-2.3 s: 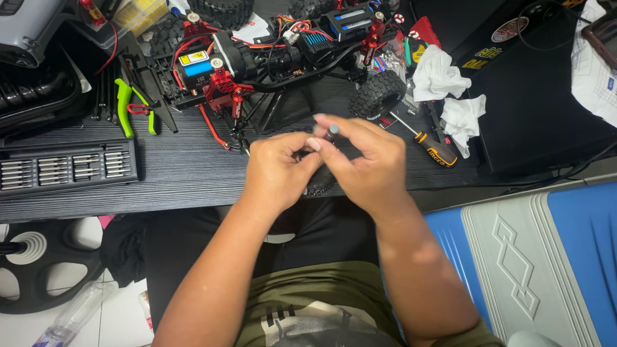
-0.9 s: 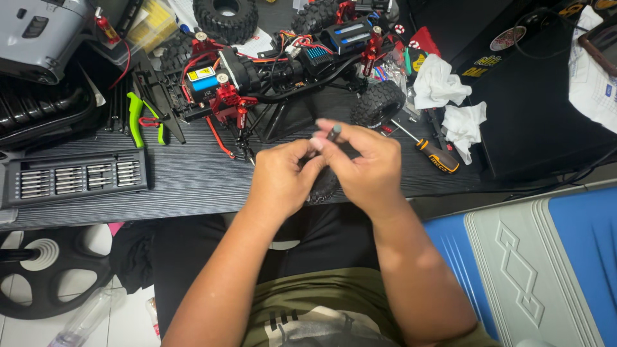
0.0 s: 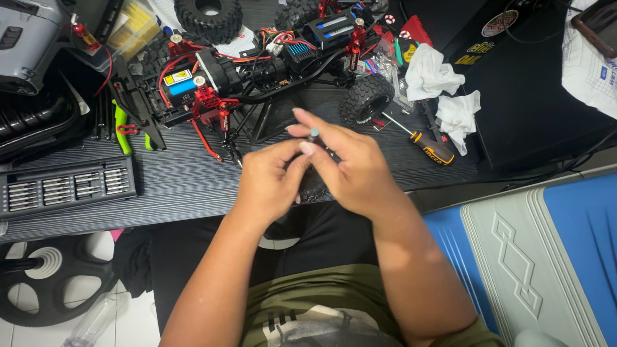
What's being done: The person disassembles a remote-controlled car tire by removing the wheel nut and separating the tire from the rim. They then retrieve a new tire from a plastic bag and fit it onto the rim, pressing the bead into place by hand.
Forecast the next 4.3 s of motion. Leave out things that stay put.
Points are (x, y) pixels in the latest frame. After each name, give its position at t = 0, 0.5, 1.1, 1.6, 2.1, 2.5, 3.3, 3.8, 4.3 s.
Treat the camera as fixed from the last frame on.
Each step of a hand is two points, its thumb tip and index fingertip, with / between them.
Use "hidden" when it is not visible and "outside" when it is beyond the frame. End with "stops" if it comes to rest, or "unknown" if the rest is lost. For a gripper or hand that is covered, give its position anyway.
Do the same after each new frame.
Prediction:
black knobby rubber tire: (312, 186) (310, 175) (317, 157) (321, 154) (314, 160) (317, 163) (303, 155) (303, 161) (297, 155)
slim grey precision screwdriver: (312, 139) (297, 141) (287, 158) (311, 148) (320, 138) (325, 131) (317, 141) (314, 141) (307, 146)
black outer rim half with holes: hidden (309, 167) (317, 157) (324, 153) hidden hidden hidden hidden hidden
left hand: (310, 155)/(311, 144) (305, 154)/(309, 141) (297, 161)/(300, 155) (314, 153)/(316, 143) (314, 159)/(315, 140) (319, 153)/(320, 139) (312, 155)/(311, 140) (310, 156)/(303, 150) (313, 157)/(313, 138)
right hand: (308, 151)/(302, 116) (321, 150)/(324, 127) (358, 168)/(363, 160) (338, 150)/(341, 135) (314, 143)/(320, 117) (317, 138)/(327, 114) (307, 149)/(308, 113) (300, 143)/(306, 117) (312, 140)/(306, 113)

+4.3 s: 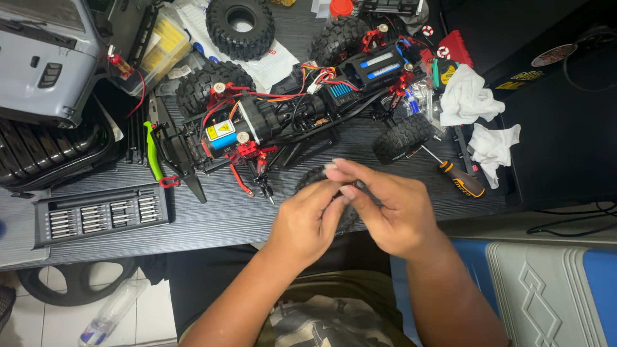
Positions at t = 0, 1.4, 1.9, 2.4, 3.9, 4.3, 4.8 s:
black knobby rubber tire: (326, 198) (331, 196) (325, 198) (331, 196) (329, 196) (337, 201) (344, 197)
slim grey precision screwdriver: (339, 194) (349, 195) (350, 194) (398, 191) (439, 188) stops
black outer rim half with holes: hidden hidden hidden (334, 195) (330, 196) (338, 201) (357, 194)
left hand: (343, 200)/(345, 182) (337, 193)/(327, 191) (340, 203)/(330, 190) (349, 238)/(322, 202) (338, 236)/(316, 188) (339, 233)/(318, 194) (356, 260)/(301, 195)
right hand: (345, 189)/(341, 161) (335, 200)/(337, 173) (346, 201)/(339, 168) (393, 194)/(396, 179) (360, 225)/(384, 195) (327, 255)/(360, 182) (347, 219)/(360, 163)

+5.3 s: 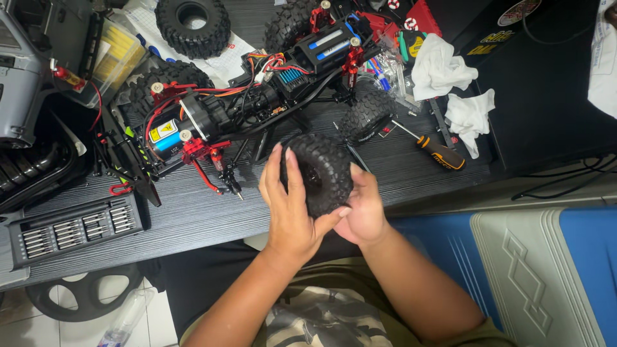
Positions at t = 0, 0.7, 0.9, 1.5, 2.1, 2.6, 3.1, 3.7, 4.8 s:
black knobby rubber tire: (316, 174) (327, 174) (326, 182) (337, 193) (330, 194) (303, 187) (281, 184) (284, 188) (301, 203)
black outer rim half with holes: hidden hidden hidden hidden hidden hidden (293, 187) (292, 192) (308, 208)
black inner rim half with silver edge: (308, 174) (326, 175) (324, 184) (334, 195) (326, 194) hidden hidden hidden hidden
bunch of tiny silver screws: hidden hidden hidden hidden hidden (342, 206) (353, 199) (357, 200) hidden
left hand: (349, 209)/(287, 152) (343, 206)/(321, 142) (352, 213)/(323, 155) (358, 226)/(338, 167) (354, 227)/(335, 164) (294, 220)/(291, 161) (229, 195)/(268, 162) (228, 195)/(271, 165) (248, 200)/(293, 177)
right hand: (356, 167)/(317, 156) (346, 159)/(320, 154) (346, 161)/(316, 153) (354, 164)/(305, 153) (347, 166)/(302, 157) (351, 162)/(322, 157) (375, 154)/(326, 145) (380, 156)/(332, 152) (396, 134)/(398, 144)

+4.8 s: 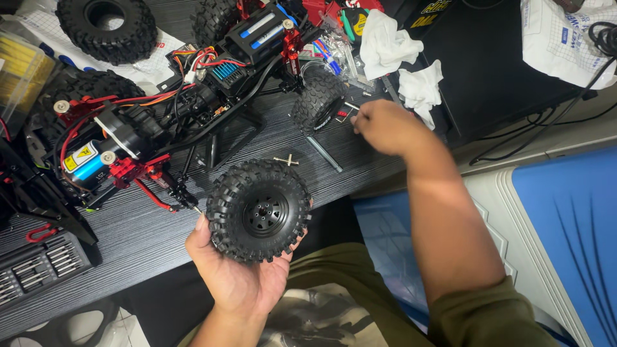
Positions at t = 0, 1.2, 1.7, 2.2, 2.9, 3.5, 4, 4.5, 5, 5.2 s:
black knobby rubber tire: (258, 210) (269, 209) (271, 208) (269, 205) (268, 203) (273, 204) (269, 204) (269, 207) (277, 205) (281, 205)
black outer rim half with holes: (266, 214) (275, 213) (275, 211) (273, 208) (272, 205) (275, 206) (273, 207) (275, 207) (289, 208) (295, 208)
left hand: (198, 216)/(246, 184) (212, 214)/(260, 184) (214, 211)/(261, 182) (215, 206)/(267, 179) (218, 203)/(268, 176) (220, 199)/(283, 178) (215, 200)/(279, 181) (219, 211)/(260, 189) (222, 221)/(262, 197) (263, 239)/(281, 223)
right hand: (355, 121)/(359, 130) (362, 141)/(352, 129) (366, 146)/(358, 127) (371, 140)/(366, 123) (361, 149)/(359, 130) (357, 150)/(355, 133) (371, 142)/(372, 126) (280, 257)/(289, 211) (288, 230)/(290, 202) (291, 230)/(294, 199)

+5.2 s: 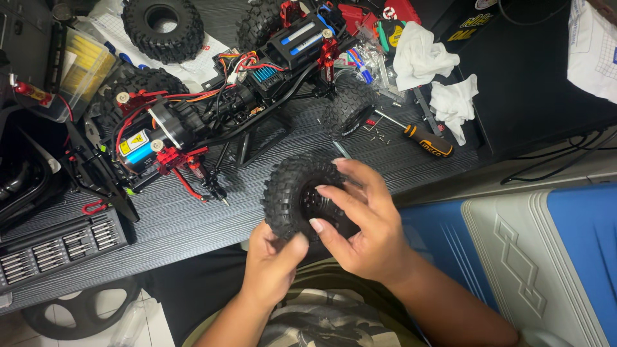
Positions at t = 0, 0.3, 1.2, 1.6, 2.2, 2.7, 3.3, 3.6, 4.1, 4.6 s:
black knobby rubber tire: (307, 198) (295, 203) (290, 201) (290, 205) (244, 242) (279, 218) (298, 214) (289, 221) (288, 235) (278, 267)
black outer rim half with holes: (320, 201) (303, 206) (303, 206) (298, 207) (319, 185) stops
black inner rim half with silver edge: hidden hidden hidden hidden (247, 244) (281, 220) (300, 232) hidden hidden hidden
left hand: (287, 229)/(305, 216) (282, 222)/(284, 195) (286, 222)/(291, 219) (282, 221)/(289, 217) (226, 265)/(233, 237) (270, 238)/(263, 201) (291, 220)/(279, 206) (286, 222)/(284, 202) (282, 234)/(297, 218) (279, 257)/(287, 232)
right hand: (316, 222)/(322, 192) (303, 229)/(307, 204) (303, 233)/(303, 211) (312, 218)/(315, 210) (331, 207)/(326, 196) (329, 221)/(333, 178) (302, 221)/(312, 187) (339, 217)/(312, 190) (323, 249)/(299, 224) (314, 274)/(297, 237)

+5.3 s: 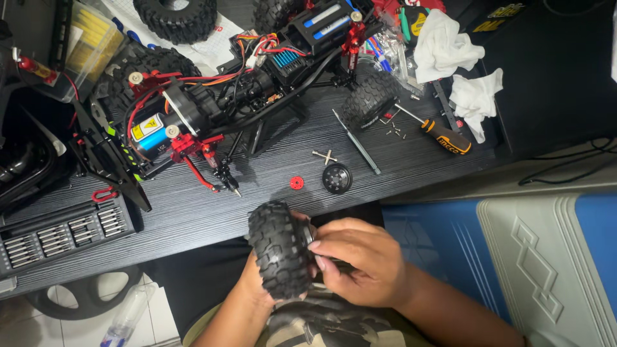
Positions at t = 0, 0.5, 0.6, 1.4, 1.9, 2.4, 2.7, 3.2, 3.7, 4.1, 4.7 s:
black knobby rubber tire: (281, 250) (278, 263) (277, 265) (275, 247) (278, 247) (282, 242) (292, 228) (316, 234) (311, 235) (310, 234) (314, 229)
black inner rim half with silver edge: (308, 241) (308, 262) (307, 263) (321, 155) (290, 148) (283, 152) stops
left hand: (283, 232)/(298, 219) (287, 237)/(309, 230) (287, 238)/(309, 231) (270, 243)/(278, 222) (274, 246)/(272, 226) (276, 251)/(273, 229) (281, 245)/(271, 211) (306, 263)/(301, 218) (312, 264)/(288, 221) (300, 246)/(279, 226) (295, 244)/(272, 216)
right hand: (320, 256)/(317, 241) (310, 279)/(309, 233) (307, 280)/(304, 233) (337, 136)/(307, 143) (283, 151)/(292, 132) (293, 143)/(293, 129) (313, 244)/(323, 173) (332, 244)/(334, 182) (319, 267)/(323, 254) (317, 264)/(317, 247) (309, 254)/(307, 248)

